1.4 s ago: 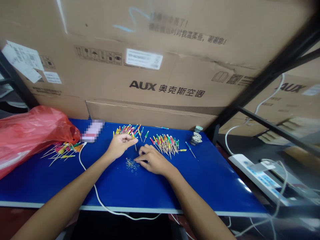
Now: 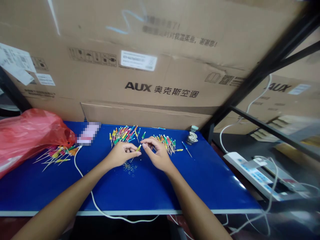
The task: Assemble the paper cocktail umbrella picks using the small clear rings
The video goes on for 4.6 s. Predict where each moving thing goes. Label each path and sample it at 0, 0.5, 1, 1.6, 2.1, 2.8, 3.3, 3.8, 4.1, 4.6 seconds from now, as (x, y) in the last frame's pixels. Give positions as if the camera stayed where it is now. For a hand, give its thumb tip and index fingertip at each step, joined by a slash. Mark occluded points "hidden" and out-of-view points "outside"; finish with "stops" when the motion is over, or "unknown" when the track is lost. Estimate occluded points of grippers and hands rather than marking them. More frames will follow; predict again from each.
yellow paper cocktail umbrella: (138, 149) (134, 143) (136, 145) (139, 151) (138, 148) (137, 148) (135, 149) (136, 149) (143, 144) (142, 144)
left hand: (141, 153)/(139, 153) (137, 147)/(135, 148) (138, 149)/(136, 149) (140, 154)/(139, 155) (140, 152)/(138, 152) (139, 151)/(137, 152) (136, 148)/(133, 153) (139, 150)/(138, 147) stops
right hand: (144, 145)/(141, 143) (146, 151)/(142, 150) (143, 152)/(142, 153) (144, 148)/(141, 146) (143, 146)/(140, 146) (140, 146)/(140, 145) (139, 147)/(136, 146) (140, 145)/(139, 144) (146, 140)/(144, 139) (144, 142)/(142, 143)

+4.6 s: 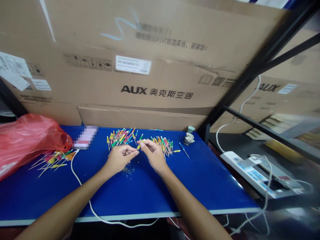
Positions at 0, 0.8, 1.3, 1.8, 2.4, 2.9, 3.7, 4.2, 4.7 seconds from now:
yellow paper cocktail umbrella: (139, 146) (152, 136) (164, 140) hidden hidden hidden hidden hidden hidden
left hand: (138, 151)/(137, 152) (133, 148)/(134, 144) (120, 146)/(119, 147) (118, 145)/(118, 147) (119, 141)/(118, 141) (138, 152)/(137, 149) (138, 153)/(137, 151) (136, 150)/(135, 149) (136, 151)/(137, 149)
right hand: (141, 144)/(139, 146) (147, 138)/(144, 140) (162, 142)/(162, 137) (163, 139)/(163, 138) (166, 135)/(162, 135) (140, 146)/(138, 149) (142, 148)/(140, 151) (145, 150)/(145, 154) (142, 148)/(141, 151)

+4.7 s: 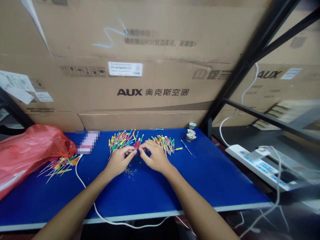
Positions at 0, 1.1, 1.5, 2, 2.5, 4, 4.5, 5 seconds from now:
pink paper cocktail umbrella: (137, 145) (135, 143) (135, 142) (131, 141) (138, 145) (130, 149) (127, 150) (125, 147)
left hand: (136, 152)/(137, 150) (133, 149)/(135, 149) (133, 149)/(134, 149) (135, 148)/(136, 149) (135, 153)/(134, 157) (129, 144)/(130, 145) (130, 147)/(123, 150) (129, 147)/(122, 150)
right hand: (141, 149)/(140, 152) (141, 148)/(140, 149) (143, 147)/(143, 150) (136, 149)/(131, 145) (139, 147)/(135, 147) (131, 155)/(128, 158) (132, 157)/(126, 157) (132, 165)/(129, 165)

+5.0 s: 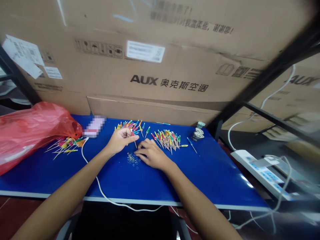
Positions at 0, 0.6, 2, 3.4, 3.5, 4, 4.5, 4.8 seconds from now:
pink paper cocktail umbrella: (134, 137) (134, 138) (133, 136) (142, 143) (142, 143) (140, 142) (140, 142) (144, 140)
left hand: (139, 136)/(130, 139) (139, 137)/(130, 139) (140, 137)/(131, 139) (146, 147)/(141, 147) (145, 146)/(141, 147) (143, 144)/(139, 145) (142, 142)/(139, 146) (145, 143)/(145, 139)
right hand: (138, 154)/(134, 154) (138, 154)/(135, 155) (143, 145)/(141, 147) (146, 141)/(145, 140) (146, 141)/(145, 140) (145, 140)/(144, 138) (143, 141)/(143, 141) (147, 138)/(146, 138)

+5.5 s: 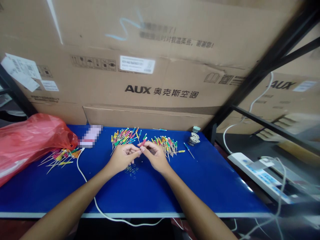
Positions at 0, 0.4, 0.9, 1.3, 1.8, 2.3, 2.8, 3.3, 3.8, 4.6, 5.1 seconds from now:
pink paper cocktail umbrella: (142, 143) (142, 143) (148, 139) (171, 136) hidden hidden hidden hidden hidden hidden hidden
blue paper cocktail umbrella: hidden hidden hidden hidden hidden (143, 140) (141, 143) (139, 142) (140, 142) (137, 137) (139, 144)
left hand: (141, 151)/(141, 153) (141, 151)/(140, 153) (140, 153)/(142, 146) (133, 152)/(134, 147) (125, 146)/(128, 146) (136, 145)/(136, 141) (141, 152)/(140, 145) (139, 148)/(137, 148) (139, 149)/(140, 148) (138, 146)/(138, 144) (140, 150)/(139, 153)
right hand: (142, 146)/(141, 147) (142, 146)/(140, 147) (148, 140)/(146, 142) (170, 137)/(168, 133) (165, 138)/(165, 139) (141, 146)/(140, 147) (143, 148)/(142, 150) (144, 147)/(144, 150) (144, 147)/(142, 148) (143, 148)/(138, 145) (141, 147)/(136, 147)

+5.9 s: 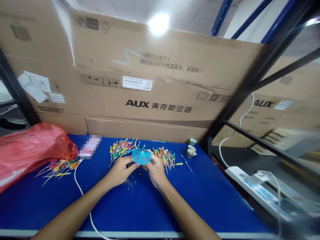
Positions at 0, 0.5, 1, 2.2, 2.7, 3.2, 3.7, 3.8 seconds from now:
blue paper cocktail umbrella: (142, 157) (140, 153) (139, 154) (131, 154) (127, 152) (128, 152) (137, 161) (136, 160)
left hand: (140, 164)/(144, 163) (140, 160)/(141, 164) (131, 150)/(134, 147) (135, 157)/(134, 158) (131, 152)/(127, 154) (131, 153)/(128, 155) (138, 166)/(137, 168) (138, 165)/(136, 168)
right hand: (143, 156)/(139, 158) (139, 159)/(138, 160) (138, 157)/(137, 157) (133, 164)/(129, 167) (136, 177)/(131, 177) (134, 168)/(132, 170) (140, 157)/(140, 157) (141, 157)/(141, 156)

